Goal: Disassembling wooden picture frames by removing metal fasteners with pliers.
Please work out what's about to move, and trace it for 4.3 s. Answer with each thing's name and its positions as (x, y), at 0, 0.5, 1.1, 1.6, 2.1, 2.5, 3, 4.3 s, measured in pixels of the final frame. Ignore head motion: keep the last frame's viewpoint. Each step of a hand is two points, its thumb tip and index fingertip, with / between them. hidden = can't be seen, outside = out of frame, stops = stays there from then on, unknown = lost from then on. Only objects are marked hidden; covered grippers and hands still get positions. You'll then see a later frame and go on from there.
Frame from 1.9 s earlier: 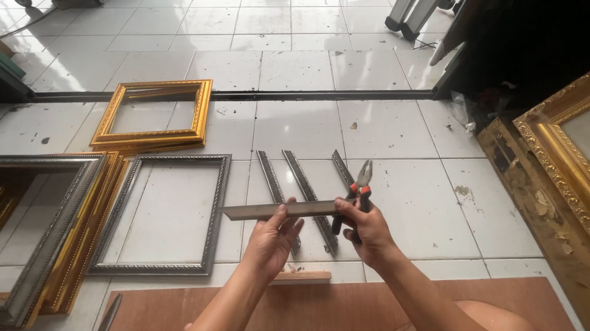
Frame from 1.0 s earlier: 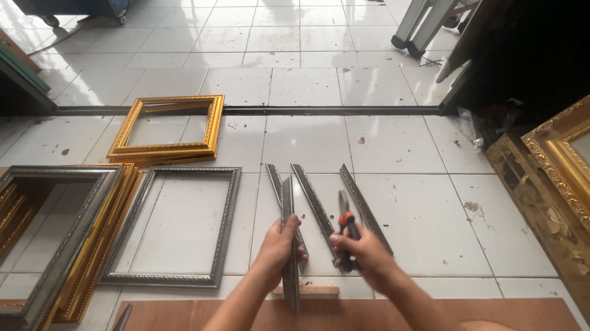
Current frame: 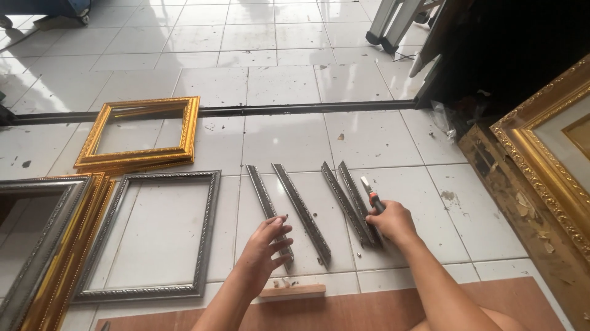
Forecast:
pliers with black and orange handles: (374, 200) (361, 196) (388, 195) (387, 191) (379, 190) (321, 221) (326, 213) (329, 218)
short silver frame strip with wooden back: (346, 204) (349, 195) (366, 200) (366, 194) (366, 188) (372, 200) stops
short silver frame strip: (356, 195) (356, 195) (356, 195) (377, 188) (379, 183) (392, 202) stops
long silver frame strip: (301, 213) (301, 213) (301, 213) (301, 213) (301, 213) (300, 212) (293, 218) (243, 196)
left hand: (279, 221)/(287, 218) (271, 219)/(280, 222) (270, 218)/(278, 222) (270, 220)/(276, 225) (266, 219)/(271, 223) (266, 221)/(271, 224) (288, 241)/(304, 212) (252, 194)/(251, 189)
right hand: (369, 219)/(371, 214) (356, 218)/(365, 212) (375, 213)/(379, 208) (388, 211)/(388, 209) (370, 207)/(383, 202) (325, 248)/(332, 237) (314, 238)/(317, 224) (320, 245)/(315, 224)

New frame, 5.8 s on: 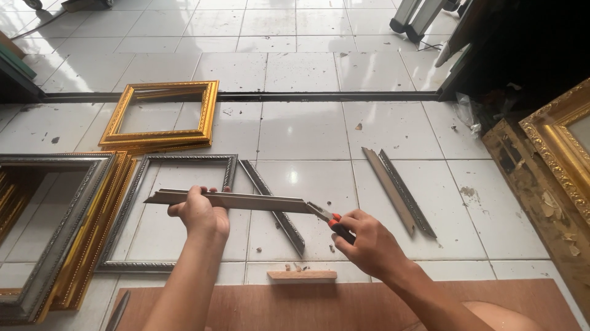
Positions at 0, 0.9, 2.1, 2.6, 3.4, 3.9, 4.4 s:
pliers with black and orange handles: (334, 222) (346, 209) (340, 218) (337, 221) (342, 213) (338, 220) (336, 219)
long silver frame strip: (229, 200) (258, 211) (241, 213) (242, 212) (237, 218) stops
left hand: (200, 194)/(187, 201) (284, 215)/(280, 202) (285, 201)/(290, 178) (286, 204)/(298, 185) (282, 204)/(291, 185) (283, 203)/(294, 182) (284, 208)/(295, 187)
right hand: (337, 236)/(334, 234) (347, 219)/(354, 222) (339, 215)/(328, 220) (332, 225)/(346, 244) (349, 233)/(348, 229) (342, 238)/(348, 239) (335, 228)/(340, 241)

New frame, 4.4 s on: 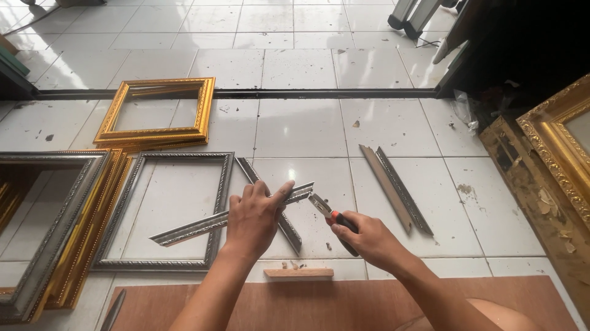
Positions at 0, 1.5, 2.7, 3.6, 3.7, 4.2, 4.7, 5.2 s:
pliers with black and orange handles: (333, 217) (336, 211) (356, 200) (356, 188) (351, 191) (352, 190) (358, 190) (364, 187)
long silver frame strip: (234, 215) (252, 224) (263, 245) (272, 249) (272, 248) (271, 247) (263, 230) (256, 215)
left hand: (281, 206)/(292, 184) (290, 207)/(296, 189) (306, 224)/(307, 232) (322, 218)/(310, 240) (323, 216)/(308, 238) (321, 218)/(305, 236) (307, 212)/(297, 225) (305, 224)/(299, 211)
right hand: (332, 226)/(337, 239) (332, 211)/(325, 215) (346, 194)/(342, 200) (334, 217)/(347, 199) (332, 214)/(345, 205) (336, 207)/(345, 198) (339, 199)/(351, 200) (347, 194)/(353, 191)

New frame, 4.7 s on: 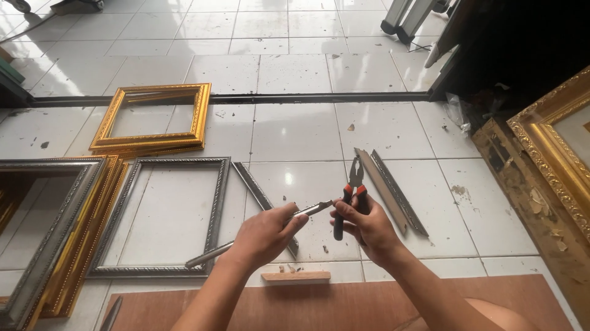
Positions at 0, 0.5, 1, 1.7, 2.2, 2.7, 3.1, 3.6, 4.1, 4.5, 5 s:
pliers with black and orange handles: (354, 193) (360, 190) (399, 197) (411, 193) (399, 191) (359, 201) (331, 212) (319, 238) (357, 203) (357, 201) (355, 194)
short silver frame strip with wooden back: (383, 190) (383, 190) (383, 190) (383, 190) (404, 185) (422, 186) stops
short silver frame strip: (400, 193) (400, 193) (400, 193) (400, 193) (423, 187) (437, 185) stops
long silver frame strip: (260, 234) (253, 219) (330, 174) (366, 190) (390, 180) (408, 179) stops
long silver frame strip: (265, 206) (265, 206) (265, 206) (265, 206) (265, 206) (265, 211) (269, 204) (265, 199) (283, 196) (285, 202) (290, 205)
left hand: (304, 216)/(295, 229) (302, 228)/(296, 214) (294, 215)/(297, 182) (286, 223)/(283, 193) (285, 224)/(283, 196) (266, 242)/(285, 235) (281, 224)/(283, 219) (279, 219)/(274, 206) (273, 215)/(277, 201) (276, 219)/(281, 202) (285, 226)/(285, 205)
right hand: (336, 202)/(347, 203) (344, 197)/(349, 194) (380, 188)/(388, 193) (390, 205)/(403, 204) (406, 206)/(402, 191) (355, 220)/(351, 200) (325, 234)/(336, 229) (317, 247)/(311, 243) (347, 209)/(349, 214) (353, 207)/(349, 214) (350, 200)/(348, 210)

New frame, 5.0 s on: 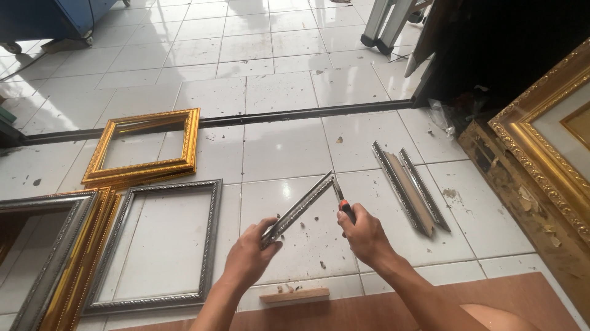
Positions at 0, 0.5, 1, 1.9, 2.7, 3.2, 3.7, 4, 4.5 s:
pliers with black and orange handles: (344, 206) (327, 226) (328, 229) (327, 225) (323, 228) (315, 239) (310, 259) stops
long silver frame strip: (283, 221) (279, 235) (277, 236) (273, 235) (278, 232) (273, 232) (289, 242) (292, 241) (288, 255)
left hand: (279, 243)/(278, 222) (290, 239)/(281, 244) (285, 240)/(278, 238) (285, 240)/(272, 239) (288, 235)/(283, 241) (282, 235)/(276, 238) (299, 246)/(298, 252) (301, 244)/(297, 255) (296, 240)/(303, 259)
right hand: (341, 212)/(340, 221) (325, 224)/(322, 232) (329, 226)/(320, 234) (328, 234)/(325, 232) (322, 225)/(314, 230) (321, 257)/(324, 247) (332, 196)/(329, 218) (336, 198)/(344, 216) (337, 211)/(347, 222)

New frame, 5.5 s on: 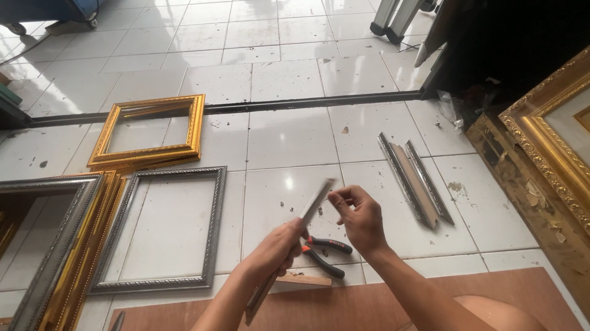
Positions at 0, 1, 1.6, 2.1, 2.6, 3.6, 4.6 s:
short silver frame strip with wooden back: (416, 185) (416, 185) (416, 185) (436, 155) (502, 146) hidden hidden
short silver frame strip: (431, 182) (431, 182) (431, 182) (446, 156) (509, 153) hidden hidden
long silver frame strip: (401, 177) (401, 177) (401, 177) (410, 160) (455, 160) (335, 126) (324, 132)
long silver frame strip: (289, 248) (268, 213) (389, 170) (386, 170) (425, 169) (327, 123) (340, 140)
left hand: (300, 216)/(306, 241) (273, 205)/(267, 206) (275, 206)/(271, 195) (273, 204)/(273, 195) (267, 204)/(267, 198) (303, 198)/(297, 182) (287, 209)/(284, 198)
right hand: (331, 195)/(331, 199) (292, 260)/(289, 242) (395, 189)/(404, 182) (389, 197)/(411, 179) (428, 196)/(456, 178) (323, 147)/(343, 127) (317, 186)/(341, 171)

